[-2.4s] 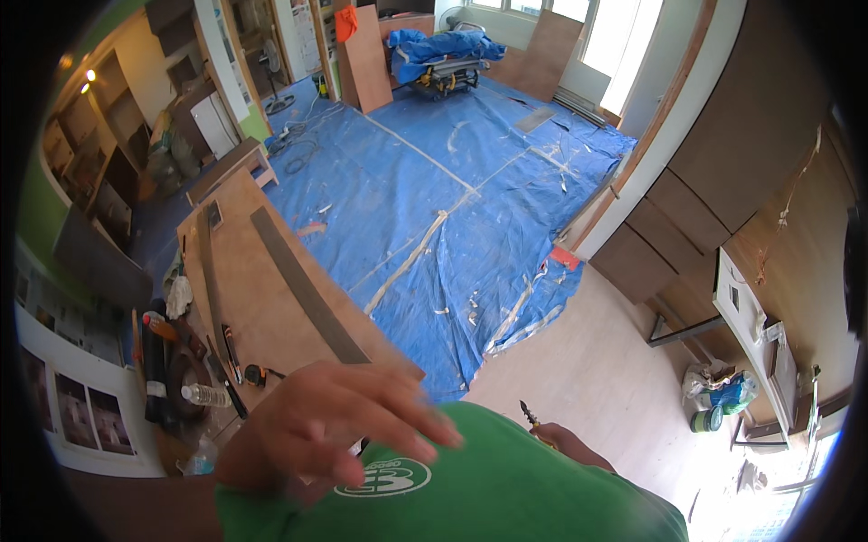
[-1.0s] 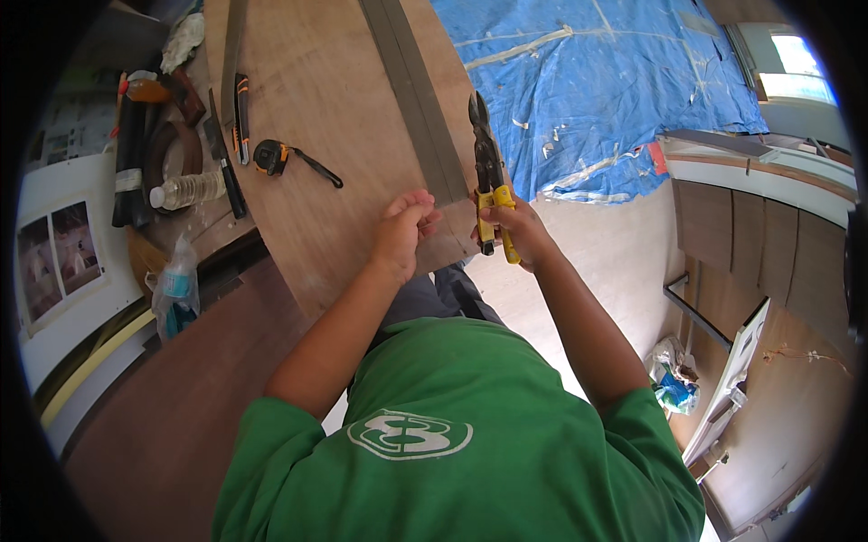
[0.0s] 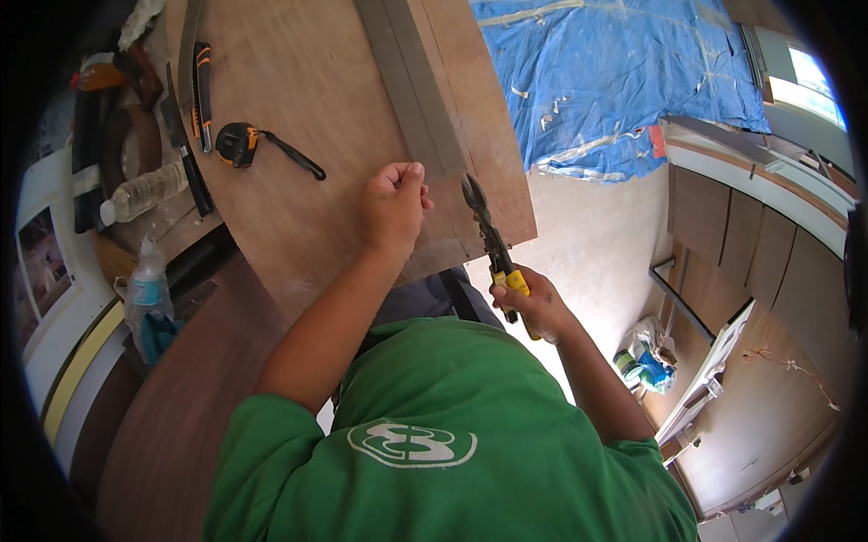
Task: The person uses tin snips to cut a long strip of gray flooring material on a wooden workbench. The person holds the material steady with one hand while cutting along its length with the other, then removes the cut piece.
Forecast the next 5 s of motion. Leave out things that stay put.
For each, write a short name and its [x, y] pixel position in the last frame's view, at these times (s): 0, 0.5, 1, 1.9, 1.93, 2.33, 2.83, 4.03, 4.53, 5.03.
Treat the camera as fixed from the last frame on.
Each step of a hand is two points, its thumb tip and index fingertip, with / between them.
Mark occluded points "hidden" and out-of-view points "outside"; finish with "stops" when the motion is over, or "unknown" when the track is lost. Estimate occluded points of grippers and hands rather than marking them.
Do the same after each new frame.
long gray flooring strip: [401, 57] [413, 70] [416, 80] [416, 88] [417, 87] [418, 82] [418, 87] stops
left hand: [416, 163]/[424, 173] [435, 170]/[436, 189] [443, 171]/[450, 194] [443, 177]/[448, 202] [443, 177]/[448, 201] [424, 164]/[412, 164] [433, 195]/[430, 173] stops

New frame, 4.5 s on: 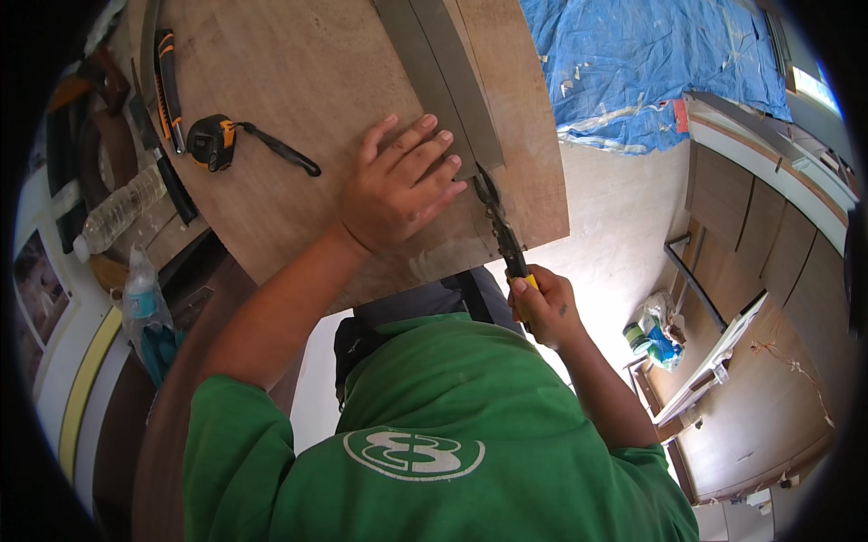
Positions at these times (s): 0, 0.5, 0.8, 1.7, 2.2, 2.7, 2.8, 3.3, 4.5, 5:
yellow-handled tin snips: [506, 243] [504, 240] [505, 239] [505, 235] [506, 233] [506, 232] [506, 231] [507, 233] [508, 225] [510, 225]
left hand: [453, 186]/[449, 165] [454, 184]/[449, 166] [454, 185]/[449, 165] [453, 187]/[450, 169] [440, 146]/[424, 114] [438, 139]/[421, 106] [437, 137]/[422, 105] [436, 136]/[424, 105] [425, 127]/[425, 104] [426, 141]/[425, 103]
right hand: [511, 279]/[509, 293] [510, 278]/[507, 290] [510, 277]/[509, 292] [511, 271]/[506, 284] [513, 268]/[508, 281] [515, 266]/[511, 283] [515, 266]/[509, 282] [513, 266]/[510, 283] [516, 258]/[509, 273] [520, 257]/[511, 271]

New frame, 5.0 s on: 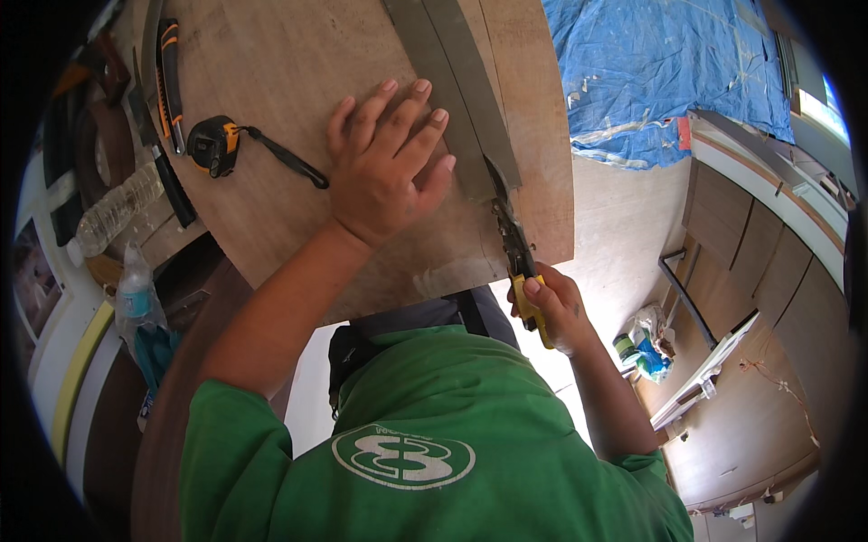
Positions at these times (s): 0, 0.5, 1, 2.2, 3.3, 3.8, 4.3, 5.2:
left hand: [438, 157]/[440, 118] [454, 185]/[442, 176] [466, 169]/[453, 206] [452, 153]/[443, 196] [454, 158]/[445, 200] [455, 159]/[446, 202] [448, 145]/[435, 186] [448, 149]/[437, 193]
right hand: [525, 279]/[513, 290] [531, 277]/[510, 283] [519, 283]/[503, 290] [512, 290]/[496, 290] [509, 287]/[495, 286] [508, 281]/[496, 283] [509, 281]/[496, 291] [504, 283]/[490, 287]

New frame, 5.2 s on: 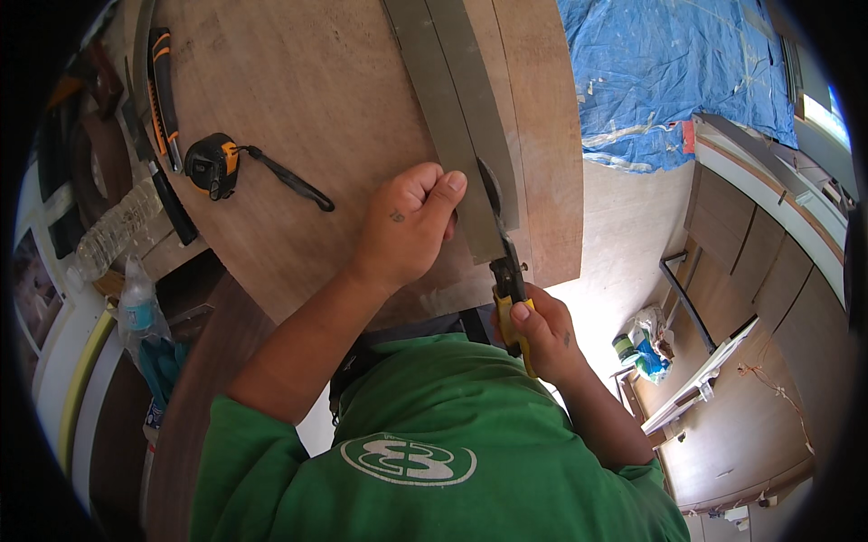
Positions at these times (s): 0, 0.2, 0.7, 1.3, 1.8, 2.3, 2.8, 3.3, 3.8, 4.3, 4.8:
left hand: [458, 171]/[446, 215] [458, 171]/[444, 216] [459, 173]/[443, 219] [449, 152]/[435, 195] [449, 153]/[435, 195] [448, 156]/[436, 199] [449, 158]/[435, 201] [450, 159]/[434, 204] [449, 163]/[434, 208] [450, 165]/[436, 209] [444, 140]/[431, 182]

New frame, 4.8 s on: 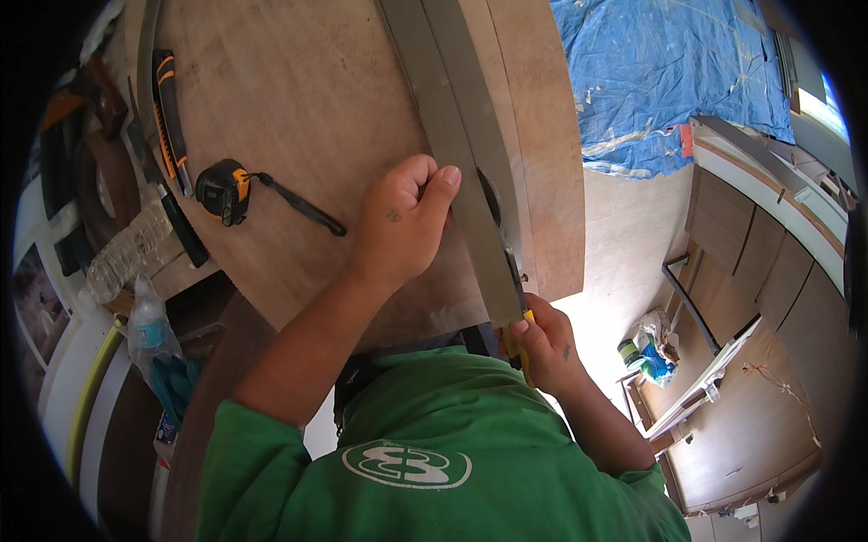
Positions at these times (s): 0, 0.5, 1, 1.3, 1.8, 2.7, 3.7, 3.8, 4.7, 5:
yellow-handled tin snips: [515, 274] [513, 276] [511, 271] [510, 269] [511, 267] [510, 261] [514, 268] [514, 267] [503, 253] [503, 255]
long gray flooring strip: [457, 108] [453, 108] [453, 106] [454, 107] [455, 108] [451, 104] [452, 109] [451, 108] [445, 94] [450, 95]
right hand: [511, 318]/[499, 319] [512, 314]/[500, 318] [509, 308]/[494, 311] [507, 310]/[493, 307] [507, 306]/[497, 302] [506, 300]/[495, 297] [515, 306]/[504, 306] [514, 305]/[504, 305] [507, 293]/[496, 300] [507, 295]/[492, 301]

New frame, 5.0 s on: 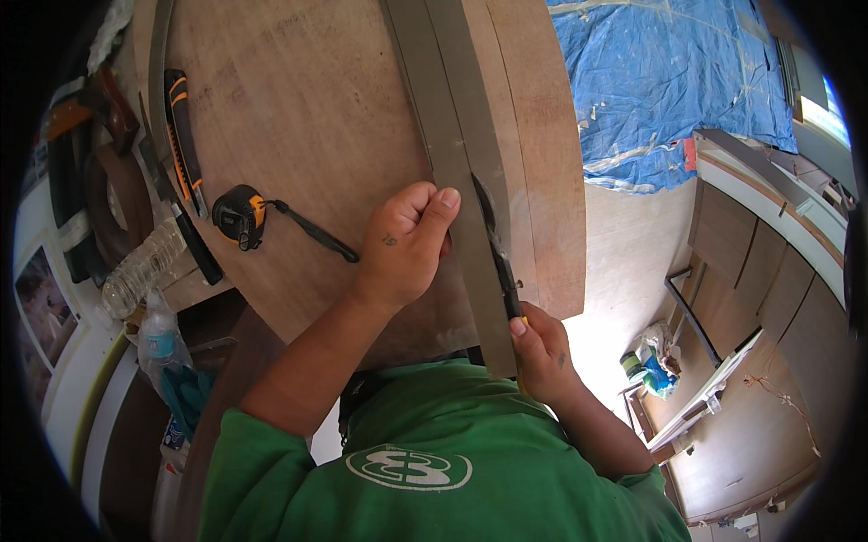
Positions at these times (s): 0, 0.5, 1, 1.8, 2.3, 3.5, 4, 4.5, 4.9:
yellow-handled tin snips: [507, 280] [508, 272] [506, 275] [510, 263] [512, 261] [513, 252] stops
left hand: [453, 187]/[440, 232] [452, 192]/[439, 235] [452, 195]/[438, 237] [435, 209]/[457, 171] [443, 212]/[458, 169] unknown
right hand: [510, 320]/[496, 323] [507, 318]/[488, 319] [506, 313]/[490, 315] [515, 298]/[502, 309] [515, 292]/[501, 307] [514, 285]/[503, 303] [513, 278]/[501, 295] stops

